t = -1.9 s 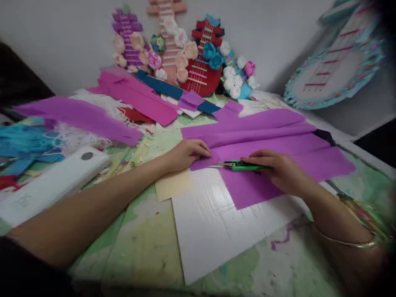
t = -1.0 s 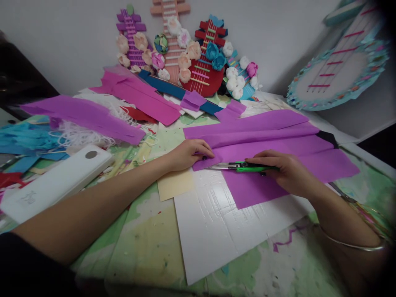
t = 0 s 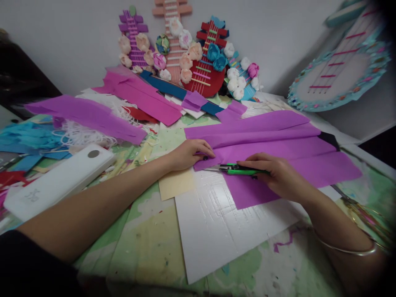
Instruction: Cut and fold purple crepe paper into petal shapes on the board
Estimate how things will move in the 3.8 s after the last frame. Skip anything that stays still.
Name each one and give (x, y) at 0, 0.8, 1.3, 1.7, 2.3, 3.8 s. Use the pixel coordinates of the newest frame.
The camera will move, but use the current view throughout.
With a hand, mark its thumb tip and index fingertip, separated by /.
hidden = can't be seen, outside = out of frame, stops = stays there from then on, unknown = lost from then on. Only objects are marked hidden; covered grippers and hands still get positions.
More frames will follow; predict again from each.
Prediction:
green utility knife: (238, 170) (250, 167) (256, 169) (257, 168) (257, 167) (254, 168)
left hand: (207, 156)/(218, 158) (205, 152)/(217, 153) (205, 152)/(216, 154) (203, 158)/(211, 149) (199, 165)/(211, 154) (200, 156)/(204, 154)
right hand: (261, 172)/(237, 163) (274, 172)/(249, 161) (275, 172)/(255, 162) (278, 172)/(256, 162) stops

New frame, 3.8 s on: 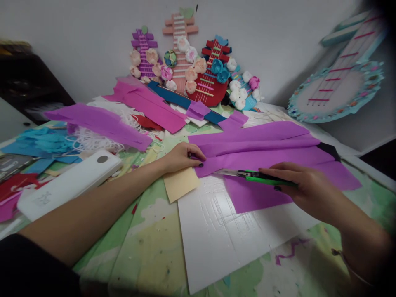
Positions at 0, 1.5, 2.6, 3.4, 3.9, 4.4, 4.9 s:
green utility knife: (255, 177) (238, 179) (239, 180) (241, 185) (263, 199) (279, 214) (332, 147)
left hand: (203, 163)/(206, 161) (203, 168)/(207, 162) (202, 167)/(207, 162) (202, 167)/(206, 162) (199, 151)/(199, 140) (195, 143)/(198, 141) (194, 142)/(198, 140)
right hand: (279, 183)/(258, 170) (262, 183)/(238, 173) (265, 186)/(240, 174) (265, 188)/(240, 179) (284, 197)/(262, 193) (303, 208)/(270, 204) (309, 160)/(295, 145)

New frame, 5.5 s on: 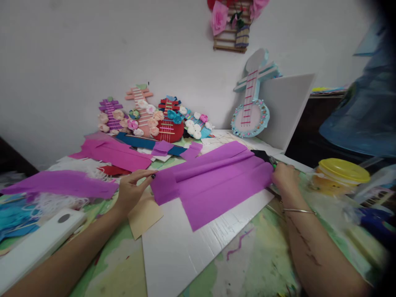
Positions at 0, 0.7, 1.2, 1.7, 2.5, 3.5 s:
green utility knife: (274, 165) (280, 175) stops
large purple crepe paper sheet: (212, 180) (218, 169) (215, 174) (209, 175) (198, 190) (194, 181)
small purple crepe paper square: hidden (206, 188) (202, 199) (203, 213) (227, 167) (229, 165)
left hand: (154, 176)/(156, 173) (185, 165)/(184, 166) (175, 169)/(172, 166) (164, 185)/(164, 189) (181, 188)/(181, 183) (181, 188)/(184, 177)
right hand: (273, 169)/(271, 166) (205, 185)/(205, 182) (205, 193)/(200, 191) (210, 213)/(203, 209) (229, 167)/(227, 162) (230, 165)/(229, 161)

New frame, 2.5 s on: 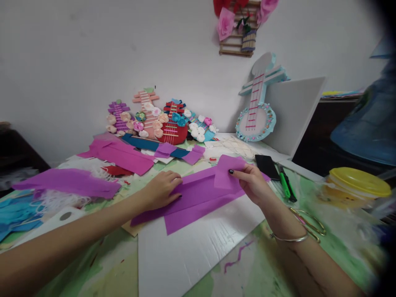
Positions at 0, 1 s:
large purple crepe paper sheet: (198, 195) (194, 185)

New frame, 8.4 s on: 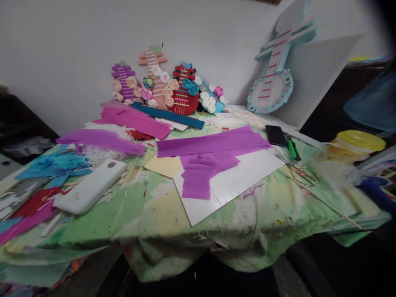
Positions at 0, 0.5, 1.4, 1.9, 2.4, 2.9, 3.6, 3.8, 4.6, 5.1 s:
gold-handled scissors: (297, 170) (297, 170) (251, 165) (217, 161) (217, 163) (224, 167) (224, 176) stops

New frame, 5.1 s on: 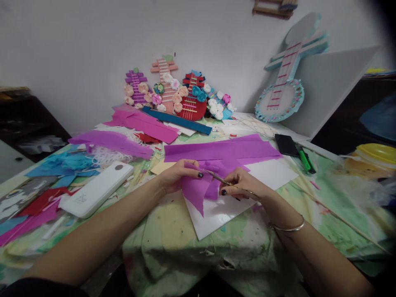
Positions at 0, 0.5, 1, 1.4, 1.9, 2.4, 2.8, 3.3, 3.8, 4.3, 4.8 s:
small purple crepe paper square: (197, 189) (196, 189) (196, 189) (195, 190) (196, 193) (198, 195) (198, 196) (198, 197) (198, 198) (198, 197) (201, 199)
gold-handled scissors: (231, 185) (231, 185) (231, 185) (230, 184) (232, 185) (231, 187) (230, 188) (229, 188) (228, 188) (228, 189) (227, 177)
left hand: (204, 177)/(196, 172) (203, 177)/(196, 172) (203, 177)/(196, 173) (202, 176)/(196, 172) (204, 178)/(198, 174) (207, 182)/(203, 178) (207, 182)/(204, 178) (208, 183)/(206, 179) (208, 184)/(205, 179) (208, 183)/(205, 178) (212, 184)/(208, 180)
right hand: (219, 193)/(224, 197) (219, 193)/(225, 198) (220, 195)/(223, 197) (219, 192)/(227, 196) (221, 194)/(227, 197) (217, 195)/(226, 199) (217, 196)/(226, 198) (216, 196)/(223, 199) (215, 197)/(221, 198) (215, 197)/(220, 199) (216, 182)/(219, 186)

